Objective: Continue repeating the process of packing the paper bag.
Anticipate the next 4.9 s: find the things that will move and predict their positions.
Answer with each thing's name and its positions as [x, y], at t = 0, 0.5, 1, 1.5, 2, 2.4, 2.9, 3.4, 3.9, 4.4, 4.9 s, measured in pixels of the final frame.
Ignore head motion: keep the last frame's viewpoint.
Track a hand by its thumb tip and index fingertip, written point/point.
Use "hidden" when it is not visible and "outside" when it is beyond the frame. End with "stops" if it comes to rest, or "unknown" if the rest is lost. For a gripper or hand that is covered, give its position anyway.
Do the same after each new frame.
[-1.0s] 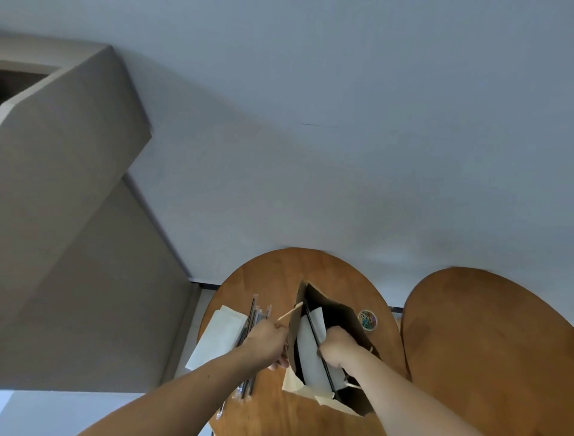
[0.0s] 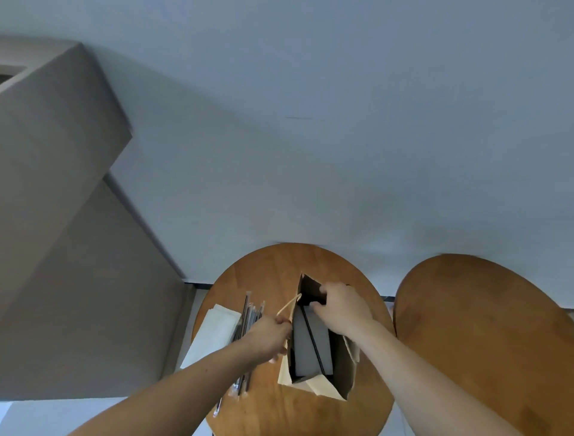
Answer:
brown paper bag: [318, 346] [311, 338] [317, 343] [326, 353] [332, 345] [334, 341] [335, 340] [337, 339] [335, 341] [332, 341] [326, 352]
yellow paper clip: hidden hidden hidden hidden hidden hidden hidden hidden [355, 297] [360, 277] hidden
left hand: [286, 323]/[293, 331] [322, 366]/[317, 337] [306, 337]/[305, 342] [310, 339]/[305, 340] [318, 322]/[307, 329] [316, 318]/[317, 324] [315, 318]/[313, 326] [314, 318]/[319, 325] [315, 318]/[312, 325] [317, 312]/[315, 319] [319, 326]/[310, 335]
right hand: [312, 300]/[319, 294] [333, 324]/[326, 328] [338, 322]/[341, 297] [343, 333]/[348, 338] [350, 308]/[350, 317] [365, 304]/[365, 311] [364, 306]/[361, 312] [356, 305]/[356, 311] [355, 300]/[355, 299] [361, 280]/[362, 281] [334, 322]/[330, 321]

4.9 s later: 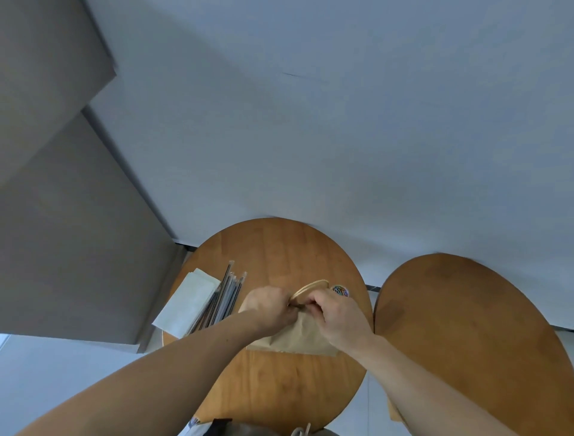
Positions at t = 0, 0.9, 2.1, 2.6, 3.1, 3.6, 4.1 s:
brown paper bag: [294, 333] [301, 333] [299, 331] [301, 328] [292, 325] [192, 266] outside
yellow paper clip: hidden hidden [304, 312] [306, 306] [301, 293] [190, 189] hidden
left hand: [293, 305]/[281, 313] [301, 299]/[291, 307] [283, 316]/[281, 296] [266, 325]/[261, 323] [253, 307]/[252, 318] [102, 242]/[109, 241] unknown
right hand: [308, 304]/[303, 303] [308, 294]/[307, 295] [323, 307]/[328, 301] [332, 320]/[335, 298] [337, 302]/[343, 311] [268, 210]/[272, 222] unknown

